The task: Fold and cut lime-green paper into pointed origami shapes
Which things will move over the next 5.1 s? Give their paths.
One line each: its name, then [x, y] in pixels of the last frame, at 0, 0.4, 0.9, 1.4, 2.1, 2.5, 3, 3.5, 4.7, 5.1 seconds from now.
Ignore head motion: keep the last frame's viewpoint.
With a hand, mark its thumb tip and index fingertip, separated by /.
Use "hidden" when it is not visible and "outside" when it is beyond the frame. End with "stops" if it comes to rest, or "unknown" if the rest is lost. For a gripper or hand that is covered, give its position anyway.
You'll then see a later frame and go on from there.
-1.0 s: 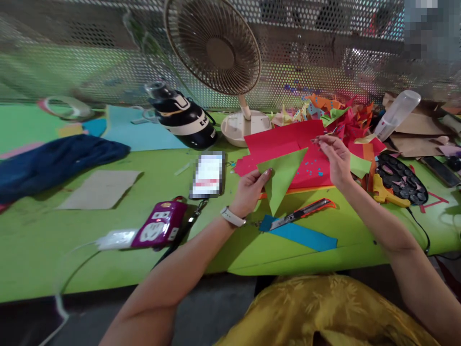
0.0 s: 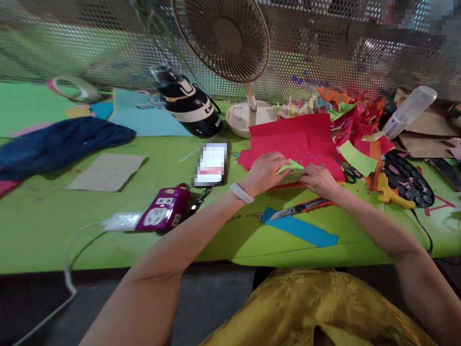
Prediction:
left hand: [293, 171]/[292, 167] [290, 182]/[289, 184] [274, 183]/[267, 184] [264, 170]/[263, 173] [304, 214]/[296, 179] stops
right hand: [301, 179]/[300, 183] [300, 181]/[302, 182] [300, 179]/[305, 181] [301, 178]/[305, 181] [302, 179]/[305, 181] [302, 179]/[305, 181] [309, 178]/[312, 180] [317, 176]/[318, 179] [295, 203]/[293, 178] [319, 195]/[319, 173]

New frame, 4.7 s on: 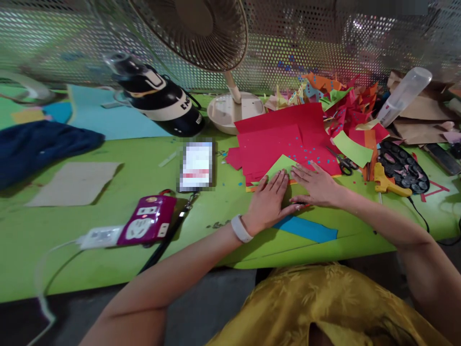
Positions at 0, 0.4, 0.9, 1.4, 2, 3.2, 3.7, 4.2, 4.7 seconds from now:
left hand: [301, 206]/[291, 175] [300, 207]/[291, 174] [301, 206]/[290, 175] [288, 207]/[273, 176] [273, 180]/[262, 175] [260, 179]/[255, 183] [308, 192]/[295, 168] [312, 207]/[290, 172] [303, 208]/[277, 175]
right hand: [291, 200]/[288, 174] [316, 190]/[314, 166] [294, 201]/[288, 174] unknown

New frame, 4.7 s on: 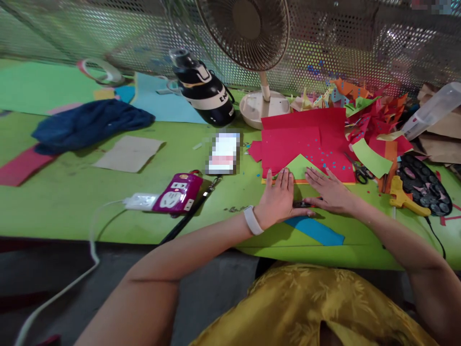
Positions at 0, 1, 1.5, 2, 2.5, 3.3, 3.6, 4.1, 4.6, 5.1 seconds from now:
left hand: [313, 210]/[292, 174] [296, 209]/[272, 175] [294, 207]/[273, 176] [284, 178]/[288, 172] [291, 181]/[294, 182] [289, 181]/[296, 179] [293, 182]/[296, 180] [293, 181]/[295, 179] [292, 180]/[294, 181] [292, 174]/[286, 176]
right hand: [303, 201]/[302, 175] [323, 199]/[323, 176] [320, 179]/[320, 174] [314, 180]/[312, 181] [315, 181]/[312, 182] [316, 180]/[312, 182] [316, 180]/[312, 180] [317, 179]/[314, 180] [314, 179]/[313, 181] [312, 175]/[314, 176]

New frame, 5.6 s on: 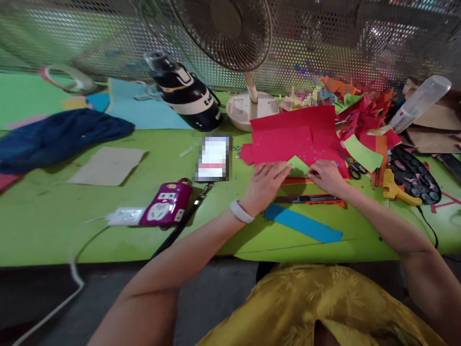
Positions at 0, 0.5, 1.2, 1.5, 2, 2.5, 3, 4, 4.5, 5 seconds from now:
left hand: [283, 177]/[291, 169] [304, 202]/[300, 173] [305, 204]/[300, 174] [304, 204]/[300, 174] [304, 205]/[299, 174] [300, 207]/[292, 174] [292, 208]/[284, 172] unknown
right hand: [308, 174]/[309, 176] [308, 174]/[310, 176] [323, 172]/[323, 176] [301, 182]/[301, 165] [296, 200]/[296, 175] [299, 201]/[297, 176] [314, 201]/[312, 176] [304, 182]/[320, 182] [301, 176]/[318, 178] [319, 173]/[332, 176]

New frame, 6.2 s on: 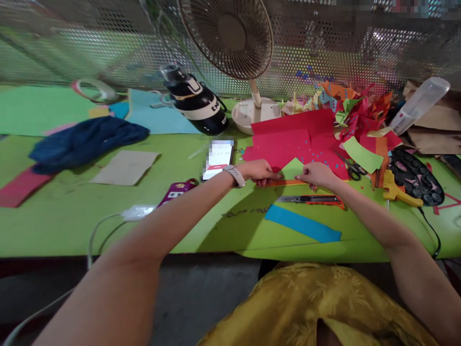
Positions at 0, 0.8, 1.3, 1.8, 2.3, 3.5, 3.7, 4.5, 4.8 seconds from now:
lime-green folded paper triangle: [293, 170] [292, 171] [294, 167] [292, 155] [295, 161] stops
left hand: [287, 180]/[267, 186] [278, 184]/[256, 190] [281, 168]/[268, 180] [288, 149]/[288, 152] [291, 157]/[289, 160] [293, 163]/[295, 162] [293, 163]/[295, 162] [294, 162]/[298, 164] [295, 163]/[299, 166]
right hand: [295, 178]/[306, 184] [295, 178]/[307, 184] [300, 172]/[306, 173] [305, 153]/[303, 151] [298, 177]/[284, 177] [292, 167]/[291, 157] [292, 165]/[294, 162] [295, 166]/[297, 171] [297, 167]/[298, 172]

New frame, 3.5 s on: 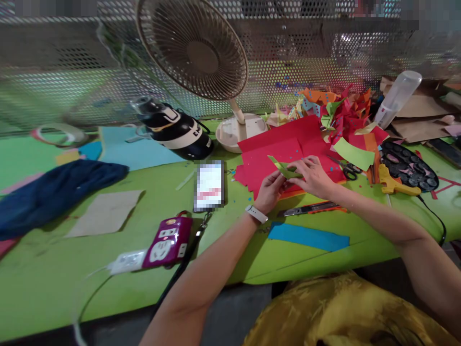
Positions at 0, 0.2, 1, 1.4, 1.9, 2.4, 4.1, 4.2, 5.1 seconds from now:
left hand: [288, 174]/[290, 172] [288, 174]/[290, 172] [289, 173]/[293, 174] [290, 174]/[295, 175] [289, 174]/[294, 178] [288, 172]/[292, 176] [274, 170]/[279, 174] unknown
right hand: [288, 178]/[285, 168] [287, 176]/[288, 172] [291, 176]/[293, 180] [292, 177]/[294, 181] [291, 177]/[294, 181] [291, 176]/[292, 177] [294, 163]/[300, 169] [293, 163]/[300, 169] [295, 164]/[305, 170]

